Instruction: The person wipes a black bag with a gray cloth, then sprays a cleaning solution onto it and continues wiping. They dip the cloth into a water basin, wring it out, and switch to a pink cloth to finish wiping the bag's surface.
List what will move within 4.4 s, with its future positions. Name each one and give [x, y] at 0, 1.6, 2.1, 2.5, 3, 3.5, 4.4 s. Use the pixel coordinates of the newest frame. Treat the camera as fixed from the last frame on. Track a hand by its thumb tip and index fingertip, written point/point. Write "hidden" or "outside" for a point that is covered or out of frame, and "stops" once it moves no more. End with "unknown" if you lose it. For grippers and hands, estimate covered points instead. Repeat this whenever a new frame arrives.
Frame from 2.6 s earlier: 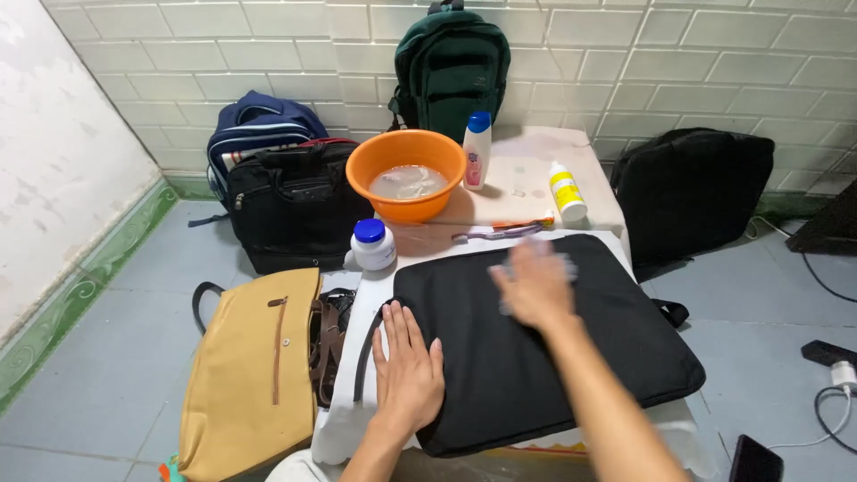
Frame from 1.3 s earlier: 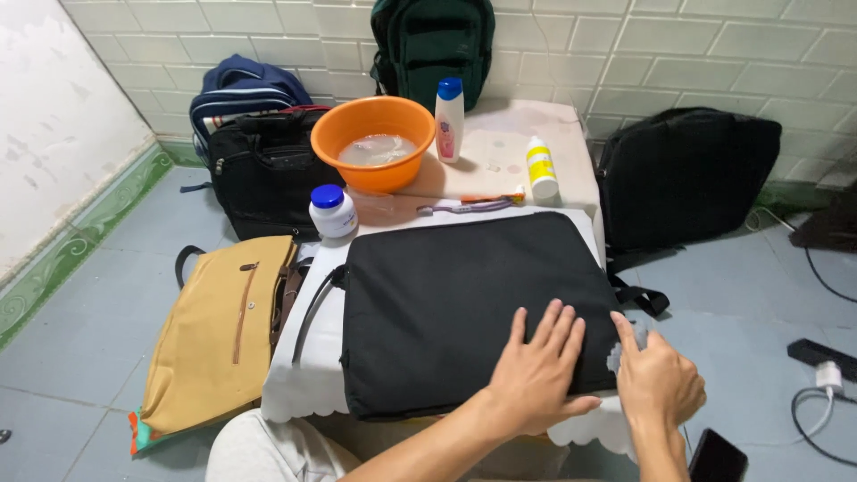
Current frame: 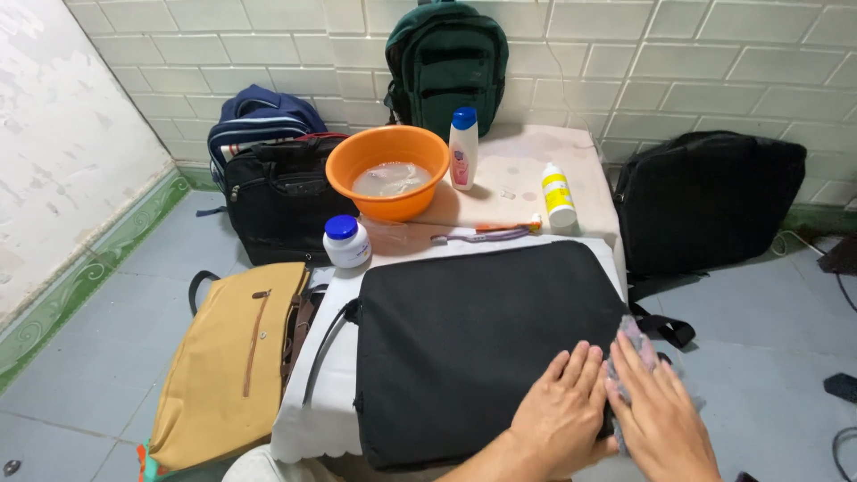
gray and pink cloth: [633, 351] [600, 313] [572, 274] [483, 346] [458, 306] [577, 281] [581, 299]
flat black laptop bag: [489, 351] [505, 344] [501, 354] [508, 348] [496, 346] [500, 351] [513, 356]
left hand: [618, 443]/[606, 368] [596, 399]/[598, 386] [419, 356]/[392, 311] [412, 347]/[387, 305] [402, 339]/[382, 305] [396, 338]/[368, 303] [403, 339]/[375, 299]
right hand: [611, 387]/[619, 344] [728, 338]/[731, 307] [544, 298]/[572, 268] [467, 392]/[478, 344] [409, 334]/[424, 298] [521, 289]/[547, 266] [519, 301]/[554, 279]

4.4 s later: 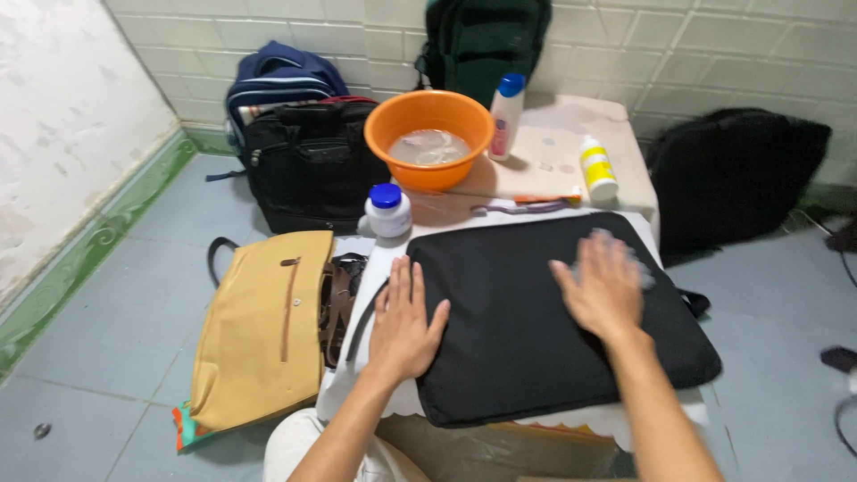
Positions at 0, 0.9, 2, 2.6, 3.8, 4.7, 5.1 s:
gray and pink cloth: [621, 261] [486, 275] [621, 242] [458, 245] [443, 340] [438, 327] [628, 238]
left hand: [444, 304]/[411, 266] [434, 302]/[402, 264] [411, 301]/[387, 266] [405, 298]/[396, 270] [400, 299]/[388, 266] stops
right hand: [557, 265]/[589, 243] [437, 317]/[450, 271] [565, 255]/[592, 231] [422, 271]/[424, 240] [401, 382]/[407, 334] [409, 360]/[406, 317] [592, 242]/[614, 220]

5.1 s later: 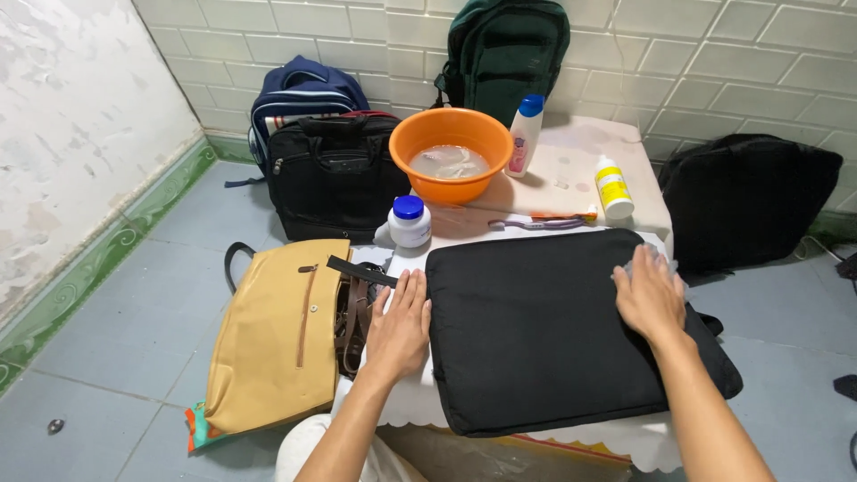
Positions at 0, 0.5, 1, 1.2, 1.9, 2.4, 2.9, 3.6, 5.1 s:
gray and pink cloth: [653, 268] [492, 284] [561, 265] [472, 298] [525, 277] [502, 362] [478, 253] [491, 360] [627, 351]
left hand: [428, 303]/[423, 273] [428, 304]/[423, 276] [428, 304]/[423, 277] [427, 307]/[422, 278] [431, 308]/[421, 275] [426, 309]/[418, 277] [430, 311]/[423, 280] [428, 311]/[420, 278] [451, 320]/[427, 284]
right hand: [617, 269]/[640, 250] [470, 315]/[457, 280] [516, 269]/[532, 242] [435, 326]/[435, 287] [481, 294]/[492, 261] [452, 390]/[463, 349] [439, 270]/[444, 241] [441, 392]/[447, 348] [574, 355]/[595, 328]

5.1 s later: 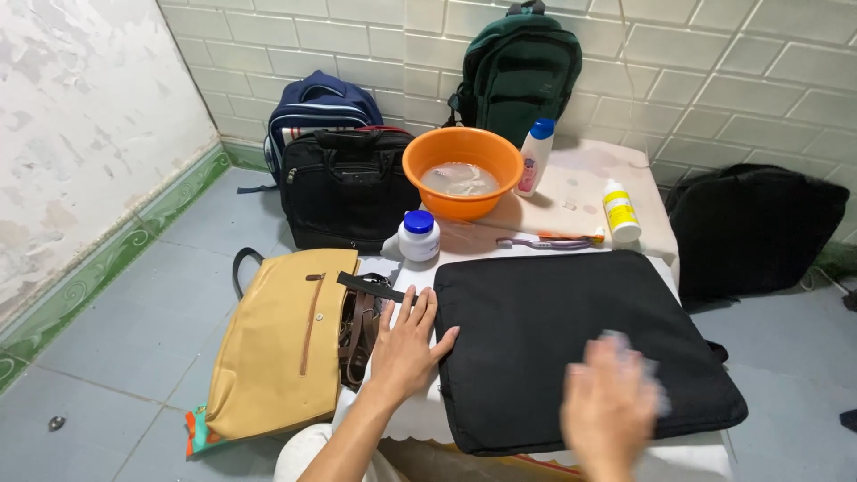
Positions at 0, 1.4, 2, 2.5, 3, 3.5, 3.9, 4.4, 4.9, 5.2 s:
gray and pink cloth: [629, 368] [636, 275] [570, 286] [523, 267] [605, 313] [517, 260] [500, 281] [504, 283] [523, 273] [518, 267]
flat black laptop bag: [578, 351] [578, 346] [583, 347] [571, 349] [558, 358] [570, 356] [575, 348] [590, 349] [561, 310] [561, 310]
white jar with blue lid: [419, 236] [419, 236] [419, 236] [419, 236] [419, 236] [419, 236] [419, 236] [419, 236] [419, 236] [393, 238]
tan bag with brown straps: [281, 344] [281, 344] [281, 344] [281, 344] [281, 344] [281, 344] [281, 344] [281, 344] [275, 322] [271, 312]
left hand: [454, 332]/[431, 295] [447, 325]/[429, 291] [441, 324]/[426, 289] [439, 325]/[425, 290] [440, 330]/[426, 296] [440, 336]/[428, 295] [444, 326]/[429, 289] [442, 330]/[426, 295] [340, 303]/[342, 284] [381, 297]/[384, 265]
right hand: [576, 371]/[597, 345] [588, 275]/[612, 257] [542, 313]/[551, 278] [480, 273]/[495, 246] [559, 329]/[568, 301] [476, 265]/[491, 246] [460, 304]/[468, 273] [468, 311]/[474, 279] [488, 286]/[501, 259] [487, 287]/[500, 262]

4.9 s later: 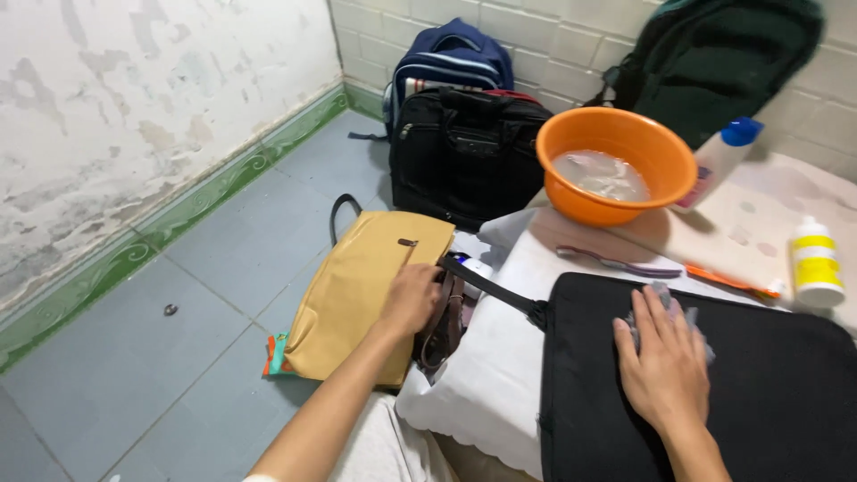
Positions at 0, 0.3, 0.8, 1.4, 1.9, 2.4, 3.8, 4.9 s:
gray and pink cloth: [669, 324] [655, 304] [659, 301] [663, 302] [666, 308] [663, 310] [669, 288] [849, 427]
white jar with blue lid: [469, 266] [467, 253] [464, 231] [503, 208] [551, 245] stops
tan bag with brown straps: [364, 295] [362, 283] [362, 283] [384, 296] [411, 311] [389, 308] [346, 310] [346, 310]
left hand: [431, 290]/[437, 270] [470, 288]/[481, 254] [470, 255]/[464, 222] [496, 238]/[512, 181] [540, 277]/[582, 206] [450, 276]/[445, 277] [460, 223]/[462, 213] [797, 265]/[780, 228]
right hand: [617, 327]/[640, 296] [610, 323]/[632, 295] [616, 322]/[637, 297] [619, 319]/[638, 296] [614, 322]/[635, 296] [613, 321]/[632, 295] [661, 317]/[663, 300] [768, 416]/[778, 389]

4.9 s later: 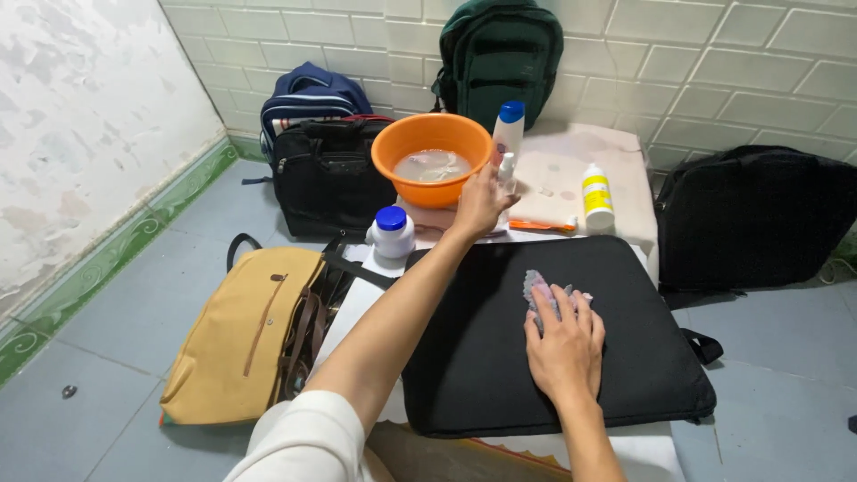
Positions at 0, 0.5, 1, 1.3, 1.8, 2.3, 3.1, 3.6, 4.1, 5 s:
gray and pink cloth: [552, 299] [525, 290] [522, 317] [522, 317] [522, 317] [494, 301] [472, 324] [359, 377] [368, 327] [510, 448]
flat black laptop bag: [552, 335] [552, 335] [552, 335] [552, 335] [539, 329] [542, 327] [533, 324] [537, 325] [548, 306] [523, 292]
small clear spray bottle: [505, 177] [441, 182] [467, 231] [454, 238] [430, 188] [426, 202] stops
left hand: [521, 199]/[503, 177] [454, 207]/[436, 182] [484, 245]/[455, 221] [463, 278]/[440, 238] [412, 376]/[369, 335] [400, 375]/[372, 336] [388, 381]/[370, 340] [386, 383]/[370, 343] [388, 383]/[381, 345] [393, 327]/[385, 294]
right hand: [531, 315]/[533, 293] [507, 309]/[505, 286] [500, 301]/[529, 254] [442, 247]/[475, 200] [436, 201]/[446, 180] [508, 330]/[509, 293] [491, 336]/[489, 304] [381, 378]/[378, 342] [382, 322]/[379, 294] [468, 364]/[480, 334]

